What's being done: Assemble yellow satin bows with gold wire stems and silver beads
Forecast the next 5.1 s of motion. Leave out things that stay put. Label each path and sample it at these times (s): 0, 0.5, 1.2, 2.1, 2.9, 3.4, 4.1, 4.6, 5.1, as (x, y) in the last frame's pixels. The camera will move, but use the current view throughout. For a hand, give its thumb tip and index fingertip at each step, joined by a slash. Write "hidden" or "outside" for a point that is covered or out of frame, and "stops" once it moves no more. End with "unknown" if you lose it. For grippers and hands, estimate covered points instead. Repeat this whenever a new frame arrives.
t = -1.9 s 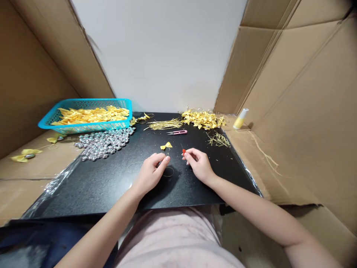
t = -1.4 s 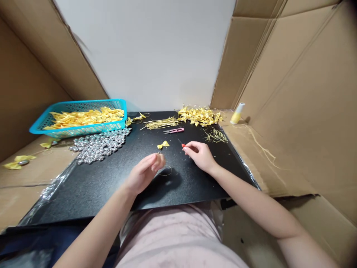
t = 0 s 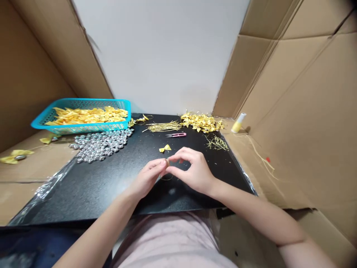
yellow thread with needle: (168, 172) (163, 147) (152, 114) (149, 118) (140, 130) (157, 132) (149, 129) (144, 126) (146, 102)
left hand: (167, 162)/(158, 177) (167, 126)/(157, 141) (153, 88)/(156, 104) (147, 87)/(147, 104) (126, 76)/(125, 93) (162, 100)/(157, 115) (150, 91)/(151, 105) (139, 83)/(143, 99) (127, 71)/(126, 91)
right hand: (167, 169)/(167, 165) (168, 127)/(168, 132) (170, 119)/(172, 121) (151, 137)/(152, 131) (167, 123)/(168, 120) (155, 105)/(160, 108) (167, 112)/(169, 116) (163, 119)/(167, 123) (170, 139)/(173, 140)

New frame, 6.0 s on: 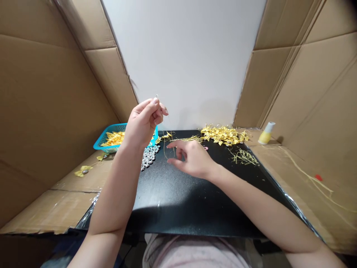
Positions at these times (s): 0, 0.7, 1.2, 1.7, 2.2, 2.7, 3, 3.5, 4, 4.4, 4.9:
yellow thread with needle: (165, 147) (163, 149) (168, 147) (176, 115) (193, 107) (173, 140) (169, 140) (174, 142) (178, 136) (170, 134) (169, 141)
left hand: (161, 98)/(157, 115) (153, 96)/(149, 113) (160, 101)/(156, 117) (160, 103)/(156, 117) (164, 106)/(162, 119) (160, 103)/(156, 116) (164, 105)/(159, 118) (172, 109)/(168, 124) (167, 105)/(163, 120) (155, 96)/(152, 113) (153, 95)/(150, 114)
right hand: (168, 161)/(167, 149) (180, 143)/(179, 144) (171, 146)/(173, 149) (204, 137)/(207, 140) (256, 117)/(257, 124) (210, 154)/(210, 150) (188, 139)/(183, 139) (174, 143)/(174, 144) (179, 141)/(182, 153) (178, 147)/(182, 158) (177, 151)/(178, 162)

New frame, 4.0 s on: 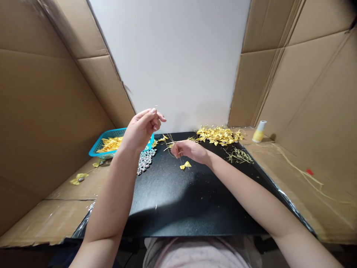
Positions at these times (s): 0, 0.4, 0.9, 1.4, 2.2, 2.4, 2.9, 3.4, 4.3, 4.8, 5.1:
yellow thread with needle: (172, 139) (164, 138) (163, 145) (158, 152) (173, 153) (170, 151) (165, 144) (160, 147) (167, 148) (165, 149) (164, 150)
left hand: (159, 110)/(156, 124) (146, 102)/(144, 119) (145, 101)/(142, 119) (139, 102)/(136, 117) (169, 118)/(164, 132) (166, 117)/(161, 130) (151, 104)/(147, 119) (150, 106)/(145, 119) (158, 108)/(153, 123) (155, 106)/(149, 122) (155, 106)/(150, 123)
right hand: (174, 144)/(177, 155) (173, 150)/(177, 160) (172, 154)/(174, 164) (186, 163)/(190, 167) (170, 140)/(174, 141) (170, 143)/(175, 143) (179, 165)/(179, 165) (181, 159)/(178, 156) (167, 152)/(168, 153) (168, 157)/(171, 159) (168, 160)/(169, 161)

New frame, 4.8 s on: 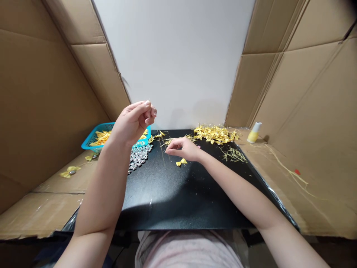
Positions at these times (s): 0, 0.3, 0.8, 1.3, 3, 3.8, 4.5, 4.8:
yellow thread with needle: (162, 144) (161, 145) (161, 146) (160, 125) (168, 186) (195, 173) stops
left hand: (154, 100)/(147, 116) (154, 100)/(148, 117) (152, 101)/(148, 115) (121, 101)/(121, 105) (128, 187)/(133, 179) (193, 173)/(191, 182) stops
right hand: (165, 153)/(167, 155) (164, 156)/(166, 157) (160, 161)/(156, 146) (180, 137)/(182, 145) (199, 182)/(204, 186) (216, 151)/(211, 159) (198, 175)/(198, 177) (198, 171)/(200, 175)

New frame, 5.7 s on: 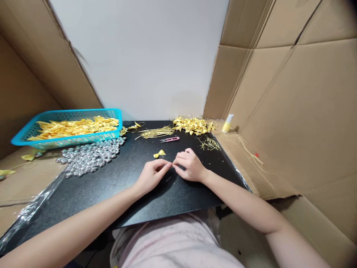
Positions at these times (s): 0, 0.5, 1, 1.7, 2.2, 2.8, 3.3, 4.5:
yellow thread with needle: (172, 165) (167, 165) (167, 167) (169, 165) (175, 170) (174, 164) (165, 168) (166, 166)
left hand: (172, 165)/(173, 170) (168, 165)/(166, 173) (165, 166)/(164, 172) (167, 166)/(162, 173) (168, 160)/(170, 165) (173, 166)/(174, 172) (165, 160)/(166, 168) (163, 165)/(162, 171)

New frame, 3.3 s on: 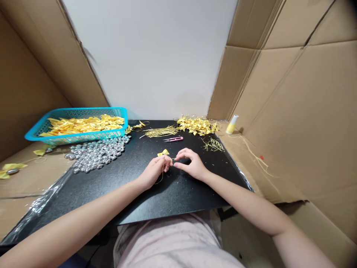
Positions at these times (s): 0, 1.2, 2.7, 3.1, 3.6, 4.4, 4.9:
yellow thread with needle: (169, 167) (170, 165) (172, 164) (173, 159) (176, 158) (177, 157) (178, 164)
left hand: (169, 159)/(170, 167) (167, 164)/(166, 170) (170, 159)/(162, 165) (171, 156)/(170, 161) (167, 162)/(162, 169) (172, 155)/(175, 158) (180, 167)/(177, 173)
right hand: (174, 164)/(176, 162) (172, 167)/(174, 167) (175, 163)/(178, 164) (178, 156)/(183, 157) (189, 149)/(191, 147) (180, 159)/(181, 159) (179, 161)/(180, 162)

